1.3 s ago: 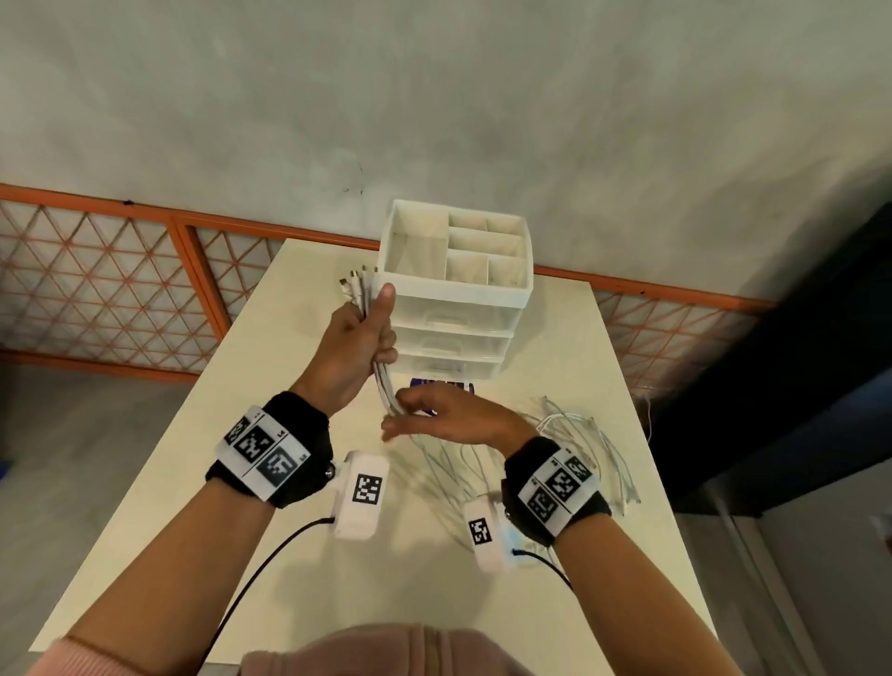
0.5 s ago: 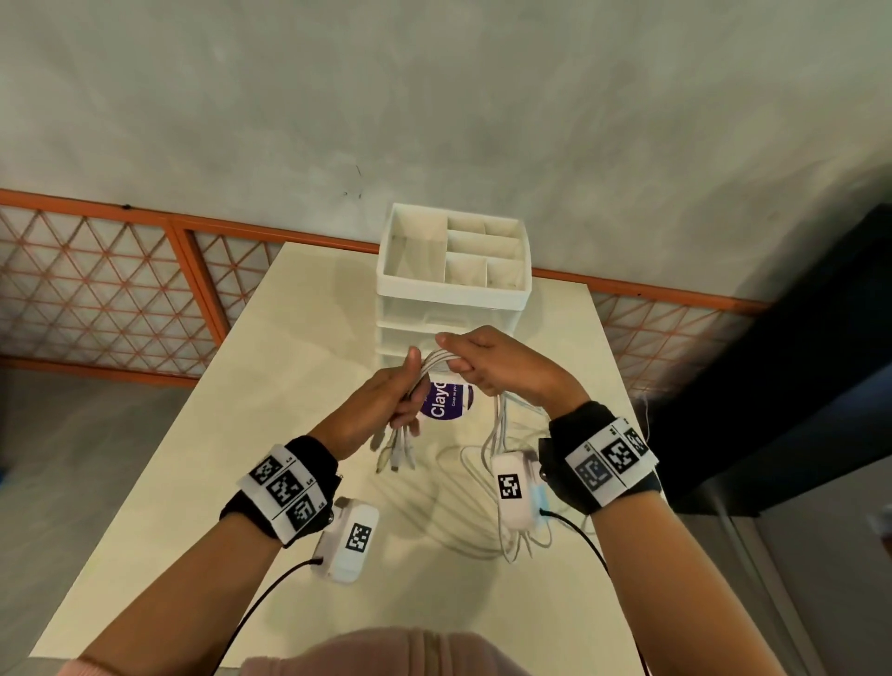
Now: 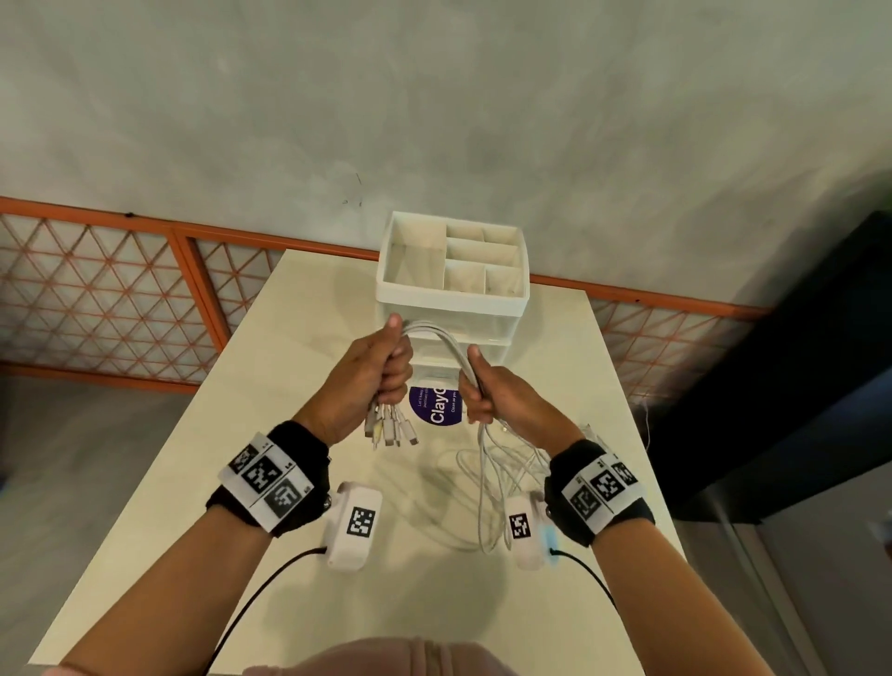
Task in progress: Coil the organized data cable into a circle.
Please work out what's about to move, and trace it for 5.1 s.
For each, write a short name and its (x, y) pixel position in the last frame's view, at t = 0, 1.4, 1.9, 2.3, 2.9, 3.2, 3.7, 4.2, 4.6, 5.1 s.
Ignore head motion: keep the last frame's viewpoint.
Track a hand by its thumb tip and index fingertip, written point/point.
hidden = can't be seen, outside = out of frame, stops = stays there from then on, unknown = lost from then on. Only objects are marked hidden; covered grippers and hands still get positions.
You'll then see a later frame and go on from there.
bundle of white data cables: (443, 336) (386, 363) (396, 378) (429, 348) (420, 351) (434, 348) (463, 355) (448, 322) (430, 287) (418, 300)
left hand: (399, 311)/(382, 355) (362, 292)/(374, 319) (402, 289)/(389, 318) (440, 297)/(442, 338) (435, 309)/(433, 345) (429, 303)/(445, 371) (469, 356)/(456, 389) (430, 330)/(413, 363) (418, 296)/(408, 333) (418, 314)/(400, 343)
right hand: (464, 339)/(476, 397) (395, 393)/(385, 431) (454, 370)/(435, 359) (441, 349)/(458, 322) (447, 357)/(476, 352) (450, 313)/(457, 332) (436, 318)/(469, 303) (485, 340)/(462, 337) (484, 290)/(467, 312) (474, 282)/(463, 309)

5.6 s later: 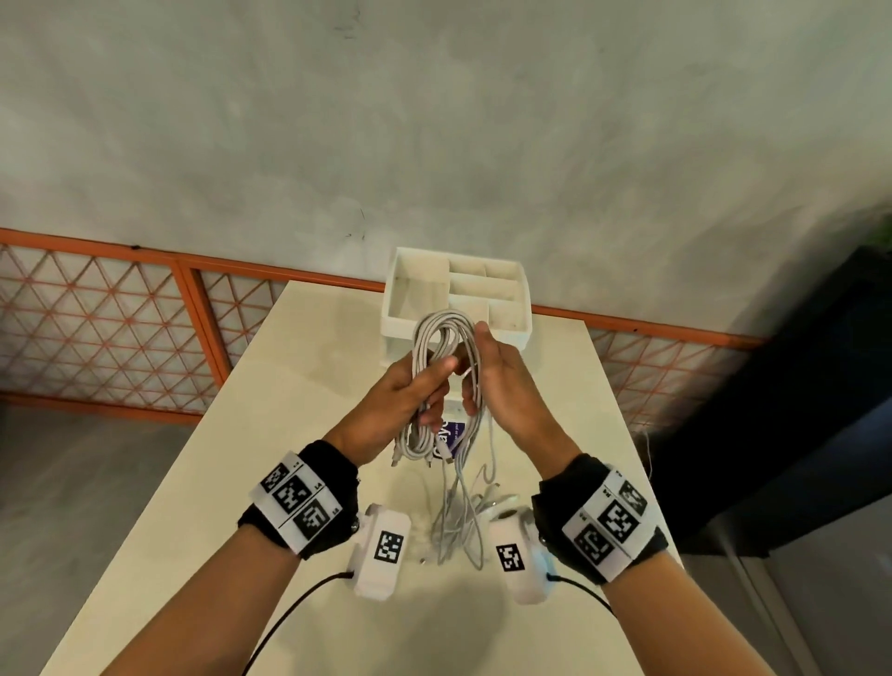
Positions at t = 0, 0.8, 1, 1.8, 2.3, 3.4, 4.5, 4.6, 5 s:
bundle of white data cables: (443, 355) (427, 348) (409, 342) (386, 356) (383, 373) (439, 367) (458, 400) (459, 400) (452, 407)
left hand: (456, 359)/(447, 391) (450, 337)/(463, 371) (406, 303)/(425, 332) (375, 311)/(383, 324) (357, 318)/(366, 338) (460, 317)/(482, 346) (442, 337)/(489, 414) (439, 337)/(478, 418) (477, 391)/(474, 420)
right hand: (479, 321)/(449, 369) (451, 319)/(434, 351) (437, 376)/(447, 372) (409, 404)/(391, 365) (425, 425)/(397, 386) (456, 377)/(489, 338) (453, 344)/(471, 365) (446, 345)/(459, 355) (449, 342)/(478, 328)

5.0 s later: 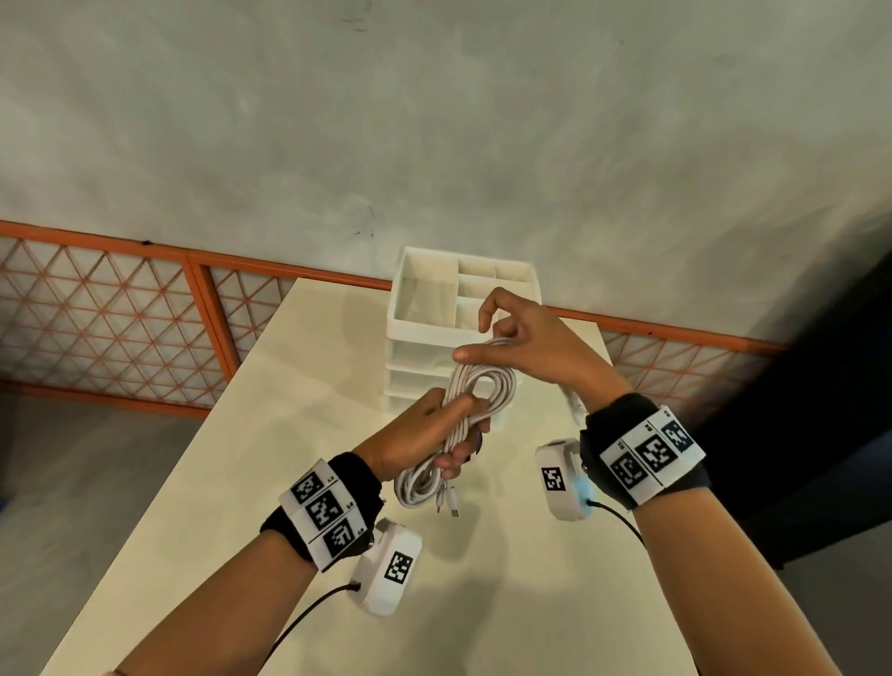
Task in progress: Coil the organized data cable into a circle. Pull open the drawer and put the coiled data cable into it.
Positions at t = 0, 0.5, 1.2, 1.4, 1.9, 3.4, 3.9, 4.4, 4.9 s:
bundle of white data cables: (457, 418) (440, 398) (444, 405) (442, 410) (438, 400) (439, 442) (438, 455) (458, 445) (503, 452)
left hand: (484, 401)/(480, 432) (465, 368)/(462, 395) (465, 366)/(489, 369) (466, 371)/(489, 381) (456, 356)/(478, 388) (418, 335)/(415, 377) (414, 343)/(414, 390) (433, 352)/(434, 390) (436, 380)/(446, 388)
right hand: (455, 350)/(486, 335) (490, 334)/(478, 358) (467, 381)/(456, 378) (463, 391)/(452, 383) (451, 369)/(436, 358) (429, 479)/(434, 468) (423, 486)/(418, 463) (431, 463)/(449, 471) (484, 445)/(493, 473)

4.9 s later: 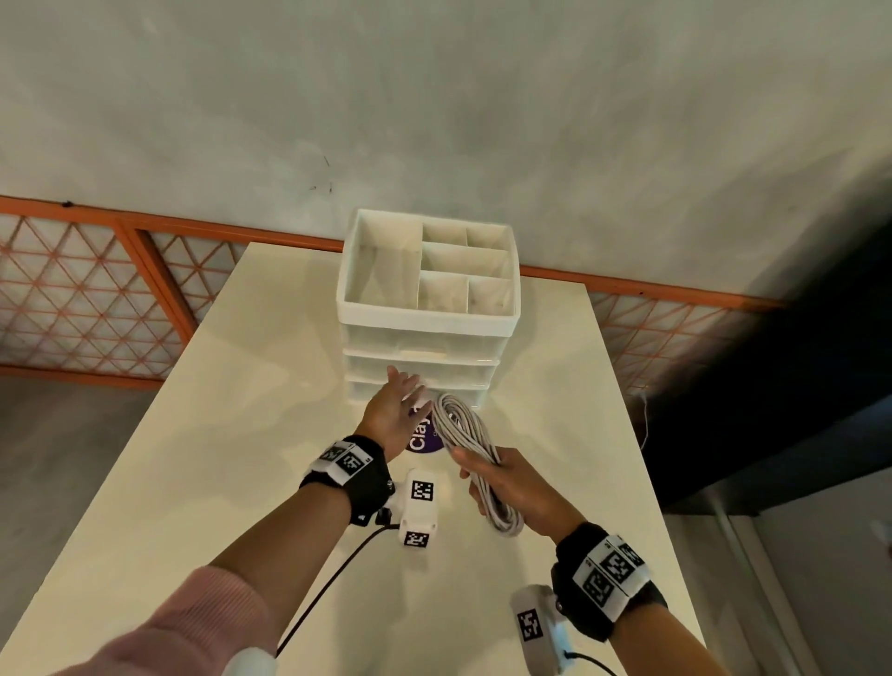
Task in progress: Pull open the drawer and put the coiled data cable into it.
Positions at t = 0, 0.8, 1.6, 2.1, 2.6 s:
bundle of white data cables: (474, 453) (433, 397) (432, 378) stops
translucent plastic drawer: (425, 375) (409, 404) (395, 409) stops
left hand: (400, 368)/(415, 374) (398, 414)/(421, 426) (397, 414)/(416, 429) (397, 412)/(418, 426) (398, 413)/(423, 425)
right hand: (452, 447)/(463, 476) (404, 399)/(414, 410) (410, 378)/(431, 384) (410, 379)/(448, 367) (405, 383)/(446, 366)

